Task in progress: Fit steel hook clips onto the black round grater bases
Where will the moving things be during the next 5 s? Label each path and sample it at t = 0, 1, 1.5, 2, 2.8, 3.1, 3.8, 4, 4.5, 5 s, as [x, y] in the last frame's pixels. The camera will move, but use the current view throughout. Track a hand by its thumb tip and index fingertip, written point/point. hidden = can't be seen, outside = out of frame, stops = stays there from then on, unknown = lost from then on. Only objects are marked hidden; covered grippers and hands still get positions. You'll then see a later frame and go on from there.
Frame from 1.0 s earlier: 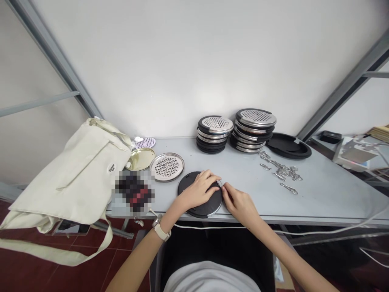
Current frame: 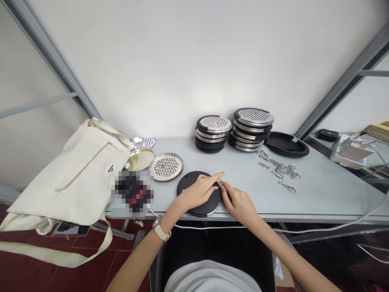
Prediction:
left hand: [218, 188]/[228, 173] [218, 187]/[228, 179] [218, 188]/[228, 180] [218, 188]/[227, 179] [217, 189]/[226, 181] [218, 190]/[226, 180] [217, 189]/[226, 179] [217, 189]/[226, 179] [217, 188]/[226, 179] [217, 188]/[227, 182]

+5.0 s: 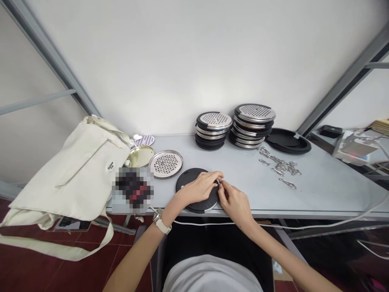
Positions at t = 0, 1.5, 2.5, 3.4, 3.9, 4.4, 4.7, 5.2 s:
left hand: [216, 185]/[226, 178] [217, 185]/[227, 173] [210, 176]/[210, 175] [219, 185]/[224, 179] [219, 185]/[225, 180] [219, 185]/[223, 179] [220, 185]/[225, 176] [220, 185]/[225, 176]
right hand: [222, 187]/[218, 186] [220, 188]/[224, 195] [221, 188]/[228, 196] [222, 186]/[228, 193] [223, 183]/[224, 187] [218, 177]/[222, 182] stops

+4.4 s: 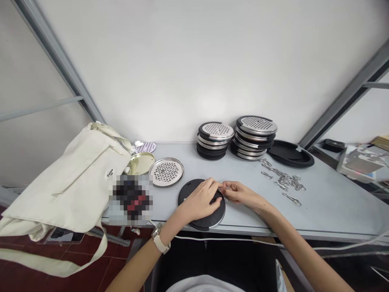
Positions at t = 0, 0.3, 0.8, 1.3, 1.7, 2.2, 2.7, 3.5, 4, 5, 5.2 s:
left hand: [221, 199]/[224, 192] [221, 198]/[227, 188] [222, 198]/[227, 189] [222, 198]/[227, 187] [222, 198]/[228, 187] [221, 197]/[224, 192] [222, 198]/[224, 195] [222, 199]/[225, 194] [222, 199]/[225, 191] [219, 195]/[227, 183] [220, 195]/[224, 185]
right hand: [220, 189]/[224, 194] [222, 191]/[226, 196] [222, 191]/[225, 197] [221, 191]/[223, 197] [222, 191]/[225, 199] [222, 191]/[225, 199] [223, 191]/[229, 202] stops

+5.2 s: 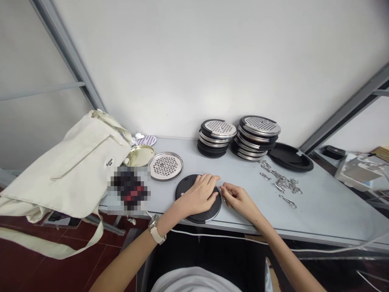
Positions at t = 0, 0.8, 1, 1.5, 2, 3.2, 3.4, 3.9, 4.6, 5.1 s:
right hand: [221, 188]/[227, 199] [221, 191]/[225, 200] [221, 191]/[226, 200] [222, 193]/[229, 203] [222, 193]/[227, 200] [223, 194]/[229, 203] stops

